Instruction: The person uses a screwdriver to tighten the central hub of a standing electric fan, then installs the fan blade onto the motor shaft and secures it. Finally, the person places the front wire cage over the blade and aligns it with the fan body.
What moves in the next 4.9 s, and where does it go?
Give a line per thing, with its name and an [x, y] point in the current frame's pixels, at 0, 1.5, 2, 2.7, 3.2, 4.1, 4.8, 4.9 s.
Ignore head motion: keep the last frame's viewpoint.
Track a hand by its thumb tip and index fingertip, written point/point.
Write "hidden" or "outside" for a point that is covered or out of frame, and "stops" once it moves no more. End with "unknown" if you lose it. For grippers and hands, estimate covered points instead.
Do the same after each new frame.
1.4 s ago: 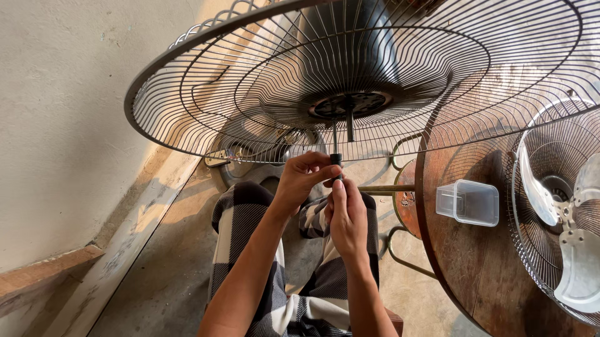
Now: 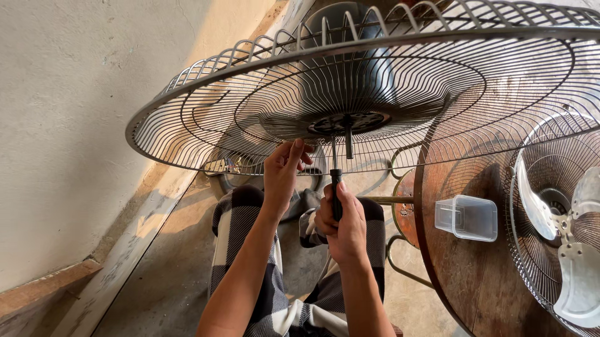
left hand: [300, 143]/[313, 150] [298, 141]/[310, 152] [300, 141]/[310, 152] [302, 142]/[308, 153] [301, 141]/[307, 153] [302, 143]/[308, 156] [331, 171]/[333, 165] [332, 176]/[333, 169]
right hand: [344, 185]/[328, 196] [345, 184]/[343, 204] [345, 179]/[321, 181] [342, 172]/[322, 179] [346, 169]/[325, 178] [346, 166]/[341, 184] [350, 167]/[333, 193] [349, 166]/[334, 193]

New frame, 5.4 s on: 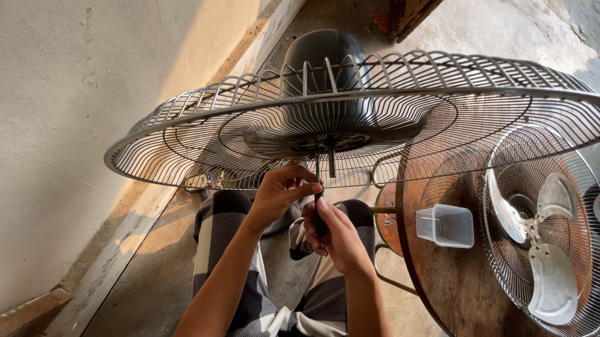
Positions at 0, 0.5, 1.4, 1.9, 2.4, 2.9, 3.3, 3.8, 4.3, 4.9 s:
left hand: [318, 190]/[317, 185] [318, 190]/[320, 184] [318, 190]/[324, 176] [319, 193]/[325, 183] [316, 190]/[321, 180] [313, 190]/[317, 181] [314, 191]/[317, 180] [311, 193]/[322, 187] [315, 191]/[319, 184] [302, 199]/[297, 182]
right hand: [325, 199]/[308, 213] [321, 210]/[307, 223] [332, 207]/[316, 222] [332, 207]/[318, 225] [326, 204]/[304, 222] [312, 224]/[310, 239] [320, 223]/[303, 234] [326, 222]/[306, 236] [313, 222]/[303, 225] [311, 218]/[307, 216]

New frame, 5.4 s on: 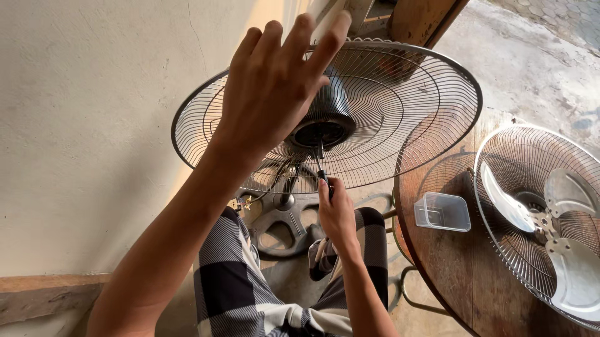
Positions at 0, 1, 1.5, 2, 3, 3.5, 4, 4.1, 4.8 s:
left hand: [324, 73]/[341, 19] [314, 48]/[336, 26] [308, 46]/[334, 25] [306, 47]/[334, 26] [286, 138]/[273, 132] [310, 169]/[306, 166] [318, 159]/[323, 162] [317, 160]/[324, 163] [318, 176]/[322, 170]
right hand: [322, 181]/[323, 186] [328, 173]/[318, 183] [328, 170]/[317, 178] [331, 171]/[321, 177] [323, 168]/[318, 175] [325, 181]/[322, 176] [323, 180]/[318, 177] [322, 178]/[316, 179] [325, 174]/[318, 180]

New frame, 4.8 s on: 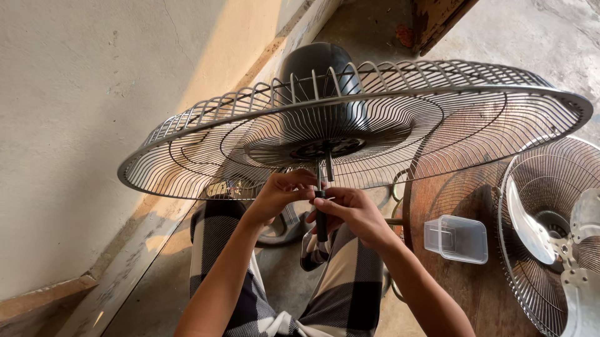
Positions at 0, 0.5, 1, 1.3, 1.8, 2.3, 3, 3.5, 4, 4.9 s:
left hand: [312, 194]/[317, 185] [313, 192]/[319, 186] [315, 194]/[327, 190] [313, 194]/[326, 191] [313, 194]/[323, 189] [315, 194]/[324, 190] [315, 190]/[316, 193] [318, 193]/[313, 194] [315, 192]/[325, 190] [317, 196]/[317, 197]
right hand: [319, 199]/[311, 201] [321, 224]/[318, 215] [320, 218]/[313, 211] [322, 217]/[313, 211] [324, 214]/[312, 209] [324, 212]/[311, 208] [325, 208]/[304, 207] [320, 230]/[324, 238] [320, 228]/[326, 239] [325, 225]/[325, 240]

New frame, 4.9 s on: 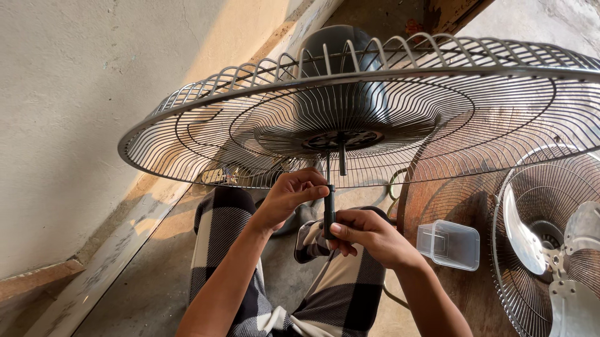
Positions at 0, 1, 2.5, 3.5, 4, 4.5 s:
left hand: [326, 193]/[325, 194] [331, 193]/[332, 194] [333, 190]/[333, 190] [326, 190]/[337, 190] [328, 190]/[335, 190] [330, 192]/[331, 191]

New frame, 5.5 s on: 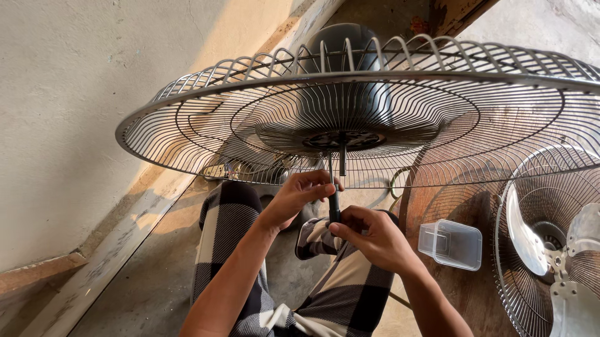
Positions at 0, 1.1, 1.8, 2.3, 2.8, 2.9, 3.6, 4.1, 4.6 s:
left hand: [334, 189]/[338, 190] [330, 186]/[338, 182] [332, 183]/[333, 182] [334, 184]/[336, 182] [329, 185]/[340, 180] [328, 186]/[339, 181] stops
right hand: [332, 228]/[339, 232] [333, 225]/[332, 230] [333, 222]/[324, 227] [333, 222]/[323, 228] [333, 220]/[323, 225] [333, 220]/[323, 224] [335, 220]/[321, 224] [335, 217]/[322, 213] [327, 221]/[322, 215]

